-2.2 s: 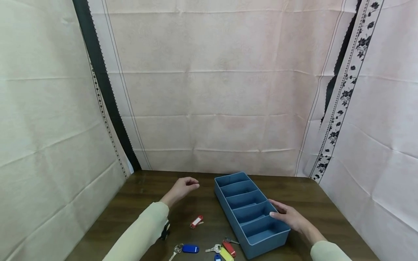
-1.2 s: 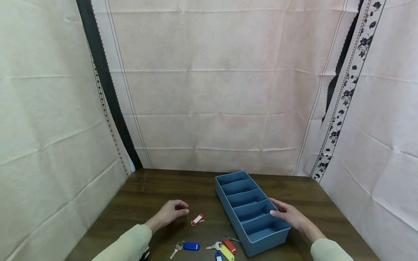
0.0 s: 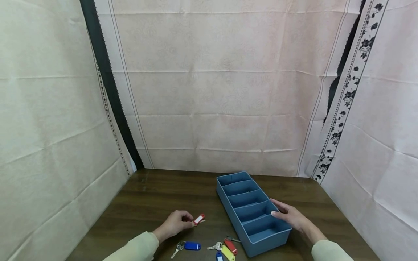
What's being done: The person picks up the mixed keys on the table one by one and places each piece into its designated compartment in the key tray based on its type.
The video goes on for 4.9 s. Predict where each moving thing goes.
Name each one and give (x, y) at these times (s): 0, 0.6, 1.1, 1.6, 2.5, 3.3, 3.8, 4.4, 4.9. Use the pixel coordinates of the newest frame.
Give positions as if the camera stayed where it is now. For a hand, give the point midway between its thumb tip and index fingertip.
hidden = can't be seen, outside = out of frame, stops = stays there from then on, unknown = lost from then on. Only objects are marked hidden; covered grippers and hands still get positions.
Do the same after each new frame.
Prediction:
key with red tag: (199, 220) (199, 220) (199, 219) (198, 217) (201, 208) (207, 202) (214, 196) (223, 191) (231, 188)
left hand: (193, 223) (192, 224) (191, 222) (193, 214) (199, 202) (206, 195) (212, 189) (221, 184) (230, 181)

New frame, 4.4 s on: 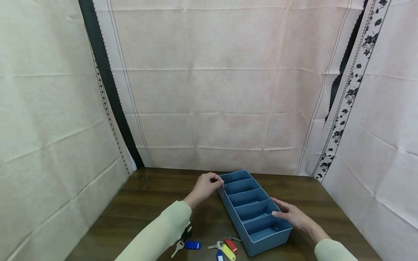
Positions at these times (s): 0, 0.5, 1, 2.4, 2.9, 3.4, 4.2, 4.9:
key with red tag: (223, 190) (231, 187) (240, 189) hidden hidden hidden hidden hidden
left hand: (222, 183) (230, 180) (239, 182) (244, 182) (239, 182) (235, 185) (223, 195) (218, 213)

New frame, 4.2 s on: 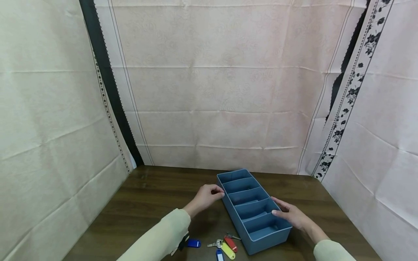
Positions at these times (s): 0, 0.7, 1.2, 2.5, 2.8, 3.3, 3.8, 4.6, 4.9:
key with red tag: (231, 243) (231, 243) (231, 243) (231, 243) (230, 241) (230, 241) (230, 239) (225, 215) (225, 205)
left hand: (223, 194) (218, 212) (221, 225) (224, 235) (225, 237) (224, 236) (224, 231) (224, 208) (224, 200)

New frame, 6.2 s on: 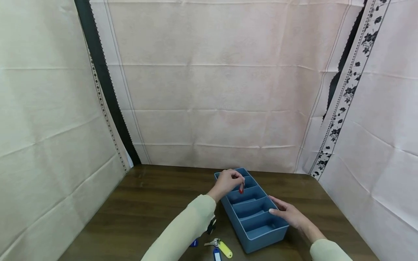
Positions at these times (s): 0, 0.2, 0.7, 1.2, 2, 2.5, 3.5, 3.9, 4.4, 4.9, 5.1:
key with red tag: (242, 188) (244, 188) (240, 199) stops
key with blue tag: (194, 244) (194, 244) (194, 244) (194, 244) (194, 244) (194, 244) (194, 244) (194, 244) (194, 244) (183, 243) (183, 243)
left hand: (243, 181) (246, 181) (248, 180) (244, 181) (222, 187) (204, 195) (176, 225) (179, 233) (179, 236) stops

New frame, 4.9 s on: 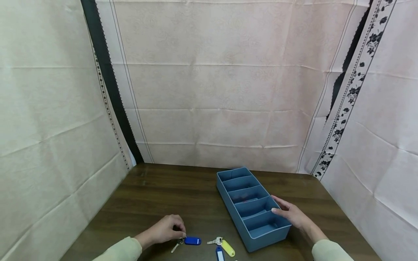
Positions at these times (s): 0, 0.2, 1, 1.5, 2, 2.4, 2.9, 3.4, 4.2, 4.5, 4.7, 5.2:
key with blue tag: (189, 241) (189, 241) (189, 235) (191, 228) (195, 218) (204, 212) (215, 197) (232, 190) (255, 193) (260, 199) (260, 200) (257, 213)
left hand: (184, 236) (184, 237) (184, 232) (188, 220) (193, 211) (203, 205) (213, 190) (230, 183) (255, 186) (260, 191) (261, 193) (262, 196)

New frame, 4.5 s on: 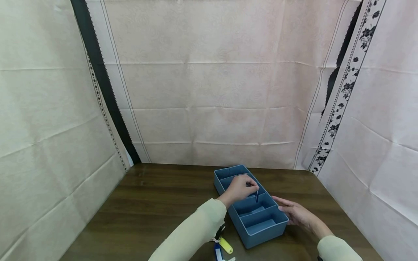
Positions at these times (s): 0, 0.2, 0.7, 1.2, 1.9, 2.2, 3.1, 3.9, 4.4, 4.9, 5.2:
key with blue tag: (257, 196) (257, 197) (254, 210) hidden hidden hidden hidden hidden hidden hidden hidden
left hand: (257, 188) (258, 190) (258, 193) (252, 189) (240, 190) (231, 196) (220, 228) (219, 256) (218, 260) (217, 258) (216, 253)

